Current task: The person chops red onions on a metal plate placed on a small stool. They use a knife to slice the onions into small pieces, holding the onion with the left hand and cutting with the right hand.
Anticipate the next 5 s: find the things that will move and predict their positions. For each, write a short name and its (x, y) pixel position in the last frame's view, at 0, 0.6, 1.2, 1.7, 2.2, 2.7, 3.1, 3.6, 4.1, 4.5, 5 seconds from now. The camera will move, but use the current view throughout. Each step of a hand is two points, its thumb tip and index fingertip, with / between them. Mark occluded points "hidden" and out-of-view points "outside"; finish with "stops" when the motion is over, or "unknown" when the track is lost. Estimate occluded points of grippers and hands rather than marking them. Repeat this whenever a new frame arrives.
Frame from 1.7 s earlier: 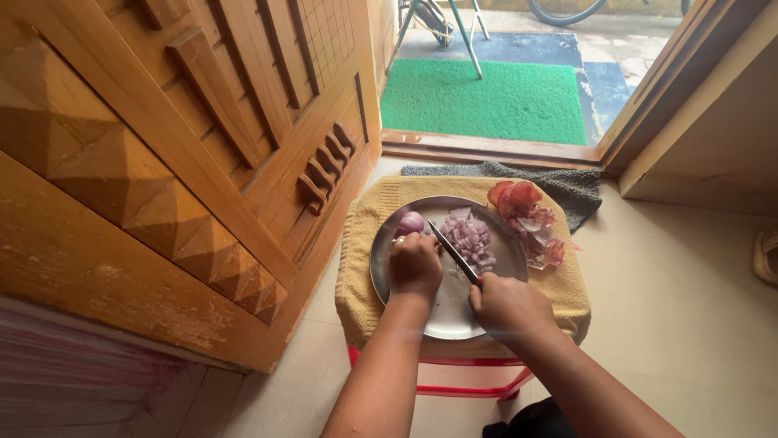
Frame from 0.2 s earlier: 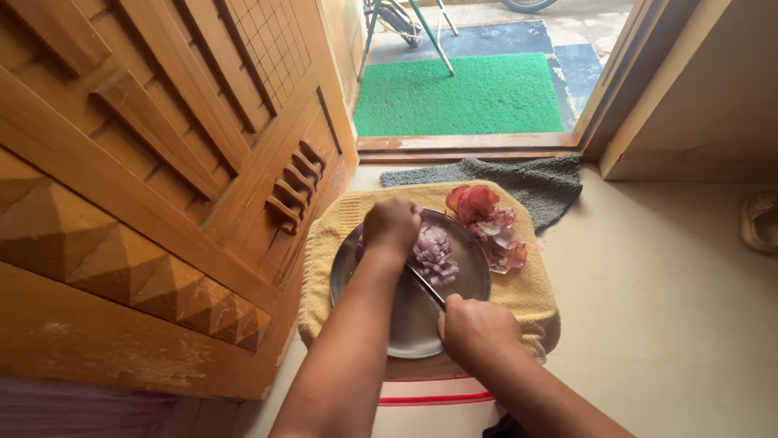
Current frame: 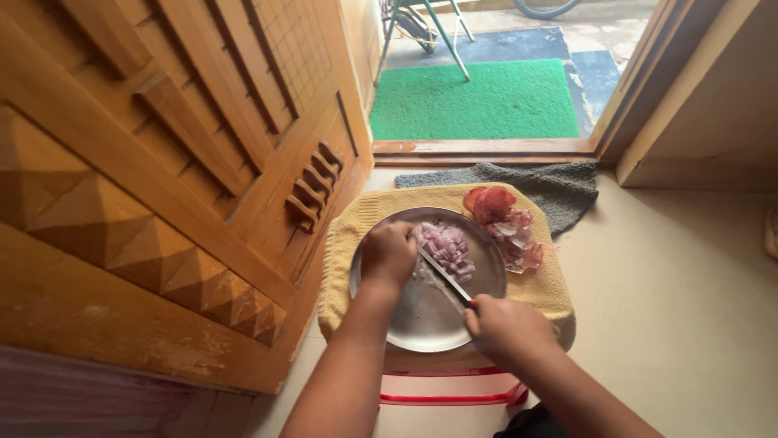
kitchen knife: (445, 276) (437, 263) (433, 272) (442, 283) (424, 271) (434, 286) (431, 274) (431, 290) (418, 286) (427, 273) (426, 266)
left hand: (417, 231)/(415, 233) (413, 264)/(406, 249) (419, 271)/(418, 267) (421, 267)/(416, 267) (414, 267)/(409, 269) (411, 264)/(407, 268) (406, 262)/(409, 259) (406, 267)/(405, 267) (387, 245)/(374, 231) (396, 244)/(381, 229) (379, 258)/(370, 242)
right hand: (468, 311)/(480, 314) (461, 298)/(476, 303) (457, 305)/(473, 310) (470, 317)/(484, 323) (450, 305)/(465, 310) (463, 320)/(476, 325) (457, 309)/(472, 315) (460, 322)/(474, 326) (440, 319)/(459, 329) (449, 309)/(464, 316) (446, 298)/(459, 307)

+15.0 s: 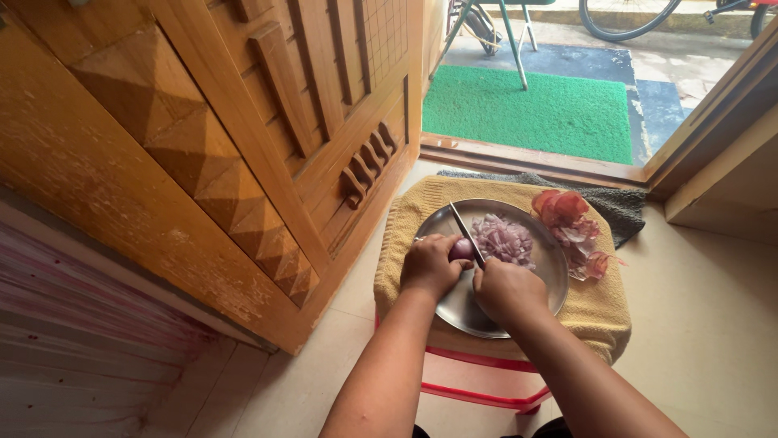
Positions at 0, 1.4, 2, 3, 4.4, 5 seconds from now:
kitchen knife: (468, 236) (484, 248) (478, 245) (477, 242) (485, 267) (487, 249)
right hand: (478, 270)/(488, 278) (499, 285)/(511, 295) (491, 280)/(501, 288) (489, 278)/(501, 288) (497, 298)/(509, 307) (503, 285)/(514, 295)

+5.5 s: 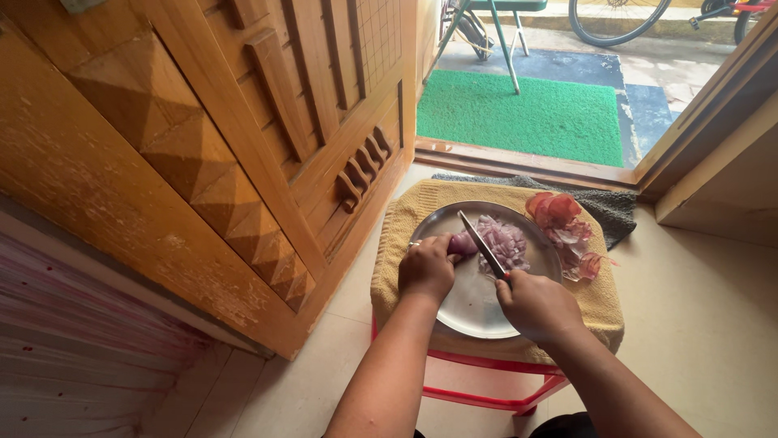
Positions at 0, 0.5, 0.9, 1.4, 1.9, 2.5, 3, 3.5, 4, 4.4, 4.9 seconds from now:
kitchen knife: (483, 246) (480, 246) (472, 244) (475, 239) (470, 241) (474, 236) (468, 236) (463, 243) (467, 235) (466, 237) (460, 241)
right hand: (499, 282)/(511, 290) (493, 282)/(504, 293) (480, 281)/(493, 289) (488, 274)/(498, 284) (482, 276)/(494, 285) (486, 271)/(496, 281) (481, 273)/(494, 280) (475, 276)/(487, 283) (483, 271)/(495, 279) (478, 272)/(491, 278) (477, 276)/(488, 282)

